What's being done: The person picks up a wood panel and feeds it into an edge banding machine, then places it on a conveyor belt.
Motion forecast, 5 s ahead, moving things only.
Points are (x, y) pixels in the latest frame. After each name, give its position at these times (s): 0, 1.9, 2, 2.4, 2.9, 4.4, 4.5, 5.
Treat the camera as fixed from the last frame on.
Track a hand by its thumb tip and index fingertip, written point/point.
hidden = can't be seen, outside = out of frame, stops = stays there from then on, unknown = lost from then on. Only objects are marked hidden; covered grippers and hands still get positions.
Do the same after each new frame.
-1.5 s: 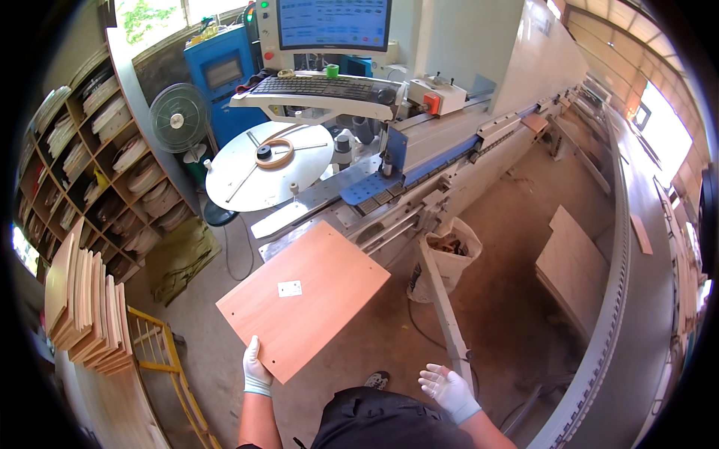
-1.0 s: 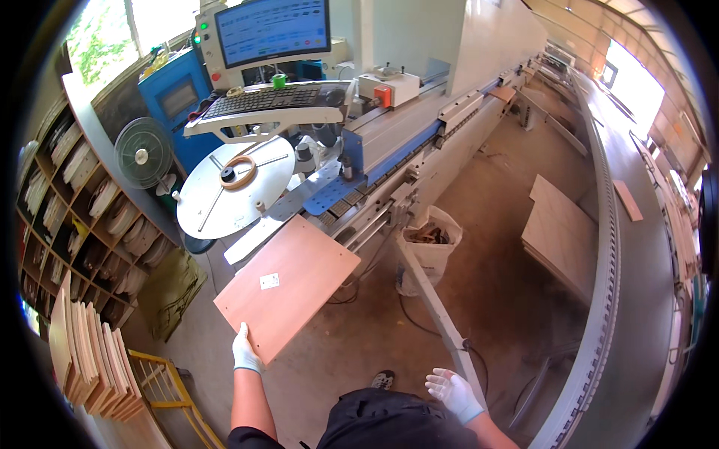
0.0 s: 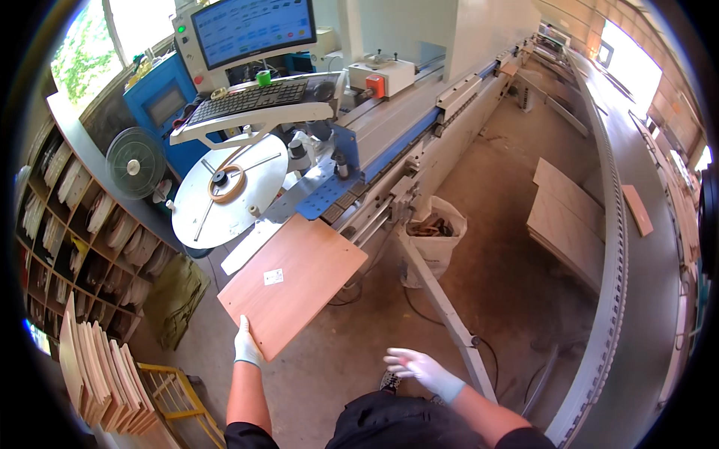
wood panel with white label: (291, 283) (520, 86) stops
square wood panel with white label: (637, 210) (637, 210) (637, 210) (637, 210) (637, 210) (637, 210) (584, 428) outside
left hand: (243, 313)/(254, 313) (362, 299)/(361, 305) (371, 310)/(369, 316) (430, 374)/(430, 374) (432, 392)/(432, 388) (442, 400)/(434, 399) (444, 402)/(435, 401) (437, 413)/(438, 410)
right hand: (401, 358)/(392, 349) (546, 430)/(567, 426) (543, 430)/(566, 425) (555, 417)/(570, 417) (554, 417)/(563, 419) outside outside outside

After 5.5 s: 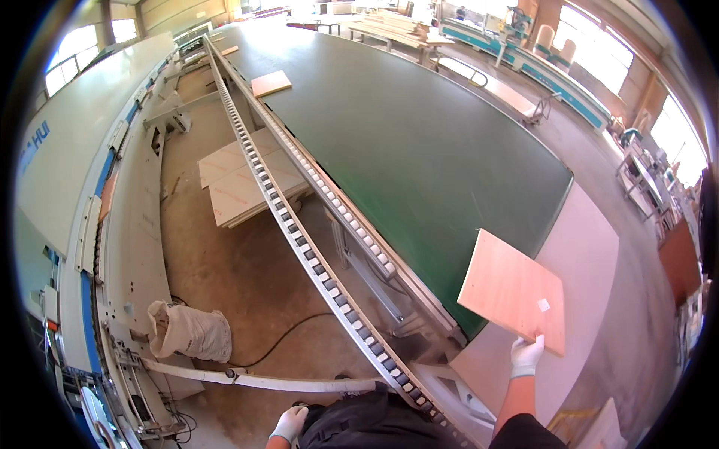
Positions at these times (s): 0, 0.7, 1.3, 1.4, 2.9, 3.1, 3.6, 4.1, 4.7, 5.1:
square wood panel with white label: (513, 291) (392, 270) (226, 389) (216, 415) outside (149, 442) (140, 401) (130, 362) (99, 203) (99, 203)
left hand: (304, 407)/(305, 408) (252, 314)/(252, 299) (226, 447)/(239, 443) outside outside outside (161, 435)/(165, 424) (138, 401)/(144, 390) (270, 429)/(270, 422) (258, 406)/(261, 406)
right hand: (537, 328)/(534, 324) (481, 298)/(466, 278) (272, 386)/(268, 385) (256, 398)/(249, 397) (304, 385)/(301, 391) (322, 381)/(319, 384) (326, 404)/(321, 400) (357, 382)/(355, 370) (460, 341)/(461, 329) (479, 326)/(483, 321)

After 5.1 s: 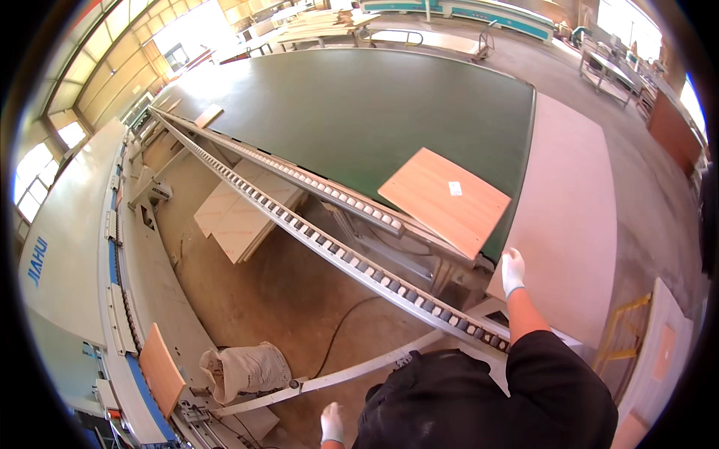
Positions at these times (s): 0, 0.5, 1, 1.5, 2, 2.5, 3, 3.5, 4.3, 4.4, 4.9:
rectangular wood panel with white label: (444, 200) (490, 207) (497, 196) (297, 275) (274, 384) (238, 434) outside outside outside outside outside
left hand: (336, 407)/(338, 406) (375, 411)/(375, 409) (367, 374)/(376, 373) (268, 332)/(269, 315) (267, 426)/(275, 416) outside outside outside outside outside outside
right hand: (506, 252)/(508, 246) (534, 249)/(529, 249) (544, 237)/(537, 226) (518, 239)/(499, 220) (429, 279)/(413, 276) (364, 301)/(347, 307) (343, 354)/(329, 352) (318, 372)/(311, 380) (320, 394)/(320, 399) (333, 382)/(333, 386) (379, 373)/(378, 372)

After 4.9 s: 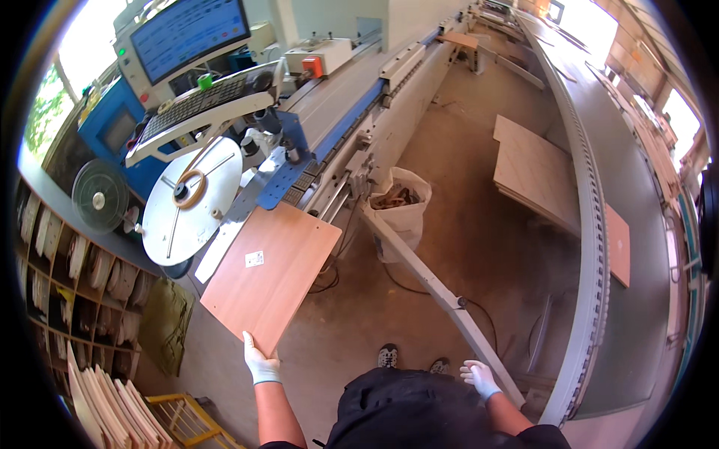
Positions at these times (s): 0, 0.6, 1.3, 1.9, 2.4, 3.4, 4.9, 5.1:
rectangular wood panel with white label: (271, 273) (317, 218) (482, 73) stops
rectangular wood panel with white label: (617, 244) (617, 244) (617, 244) (617, 244) (582, 402) (583, 347) (499, 335) (496, 334)
left hand: (244, 328)/(252, 323) (266, 275)/(276, 274) (334, 326)/(334, 315) (424, 311)/(419, 314) (422, 369)/(414, 366) (529, 277)/(527, 274) (449, 275)/(457, 274) (433, 304)/(440, 301)
right hand: (472, 363)/(467, 360) (474, 375)/(469, 371) (583, 376)/(584, 368) (555, 431)/(554, 430) (557, 436)/(557, 432) (582, 415)/(585, 398) (562, 357)/(548, 356) (560, 351)/(544, 355)

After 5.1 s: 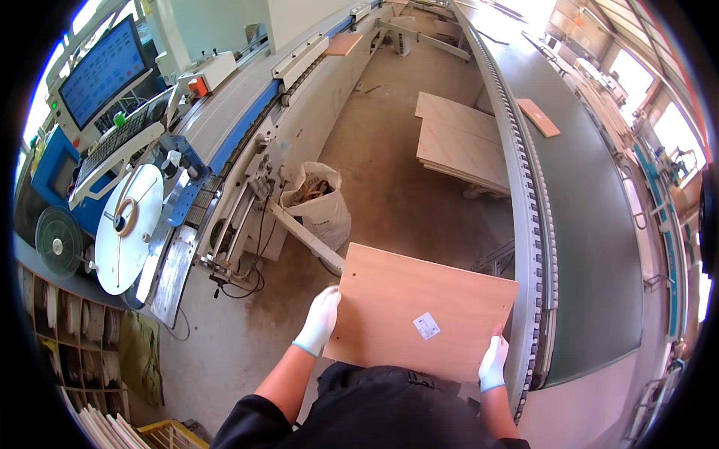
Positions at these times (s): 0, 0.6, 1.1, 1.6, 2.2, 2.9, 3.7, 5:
rectangular wood panel with white label: (421, 314) (380, 302) (329, 320) (251, 332) (191, 315) (202, 254) (325, 52) (325, 52)
small wood panel with white label: (538, 117) (538, 117) (538, 117) (538, 117) (538, 117) (538, 117) (538, 117) (558, 393)
left hand: (337, 293)/(346, 288) (314, 334)/(320, 319) (267, 356)/(270, 339) (239, 384)/(239, 374) (189, 374)/(195, 365) (185, 301)/(197, 296) (253, 294)/(263, 303) (340, 338)/(337, 331)
right hand: (500, 324)/(484, 330) (474, 297)/(458, 292) (419, 255)/(406, 250) (395, 347)/(387, 350) (426, 321)/(418, 320) (431, 373)/(425, 369) (544, 374)/(547, 364) (548, 405)/(548, 401)

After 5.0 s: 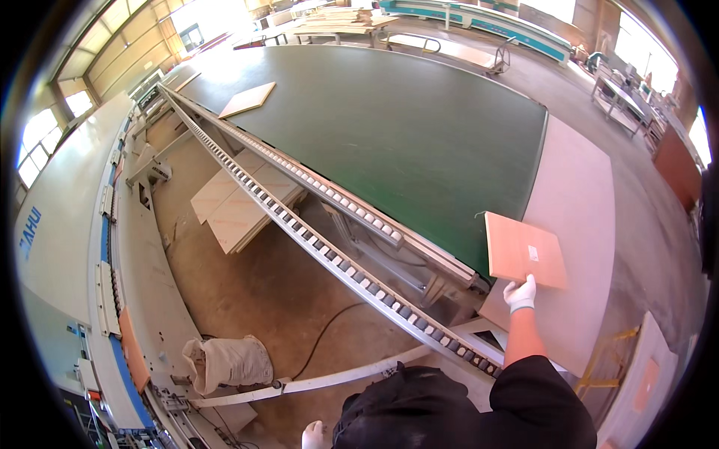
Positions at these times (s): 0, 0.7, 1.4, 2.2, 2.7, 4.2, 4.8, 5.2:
small wood panel with white label: (525, 251) (352, 299) outside outside outside (164, 421) (145, 377) (145, 377)
left hand: (322, 425)/(319, 421) (288, 351)/(315, 330) outside/(238, 448) outside outside (189, 435)/(195, 426) (316, 432)/(312, 428) (307, 424)/(310, 423)
right hand: (530, 268)/(525, 267) (372, 372)/(370, 345) (319, 427)/(292, 398) (272, 405)/(275, 407) outside (411, 382)/(412, 379) (503, 279)/(496, 273) (513, 276)/(505, 274)

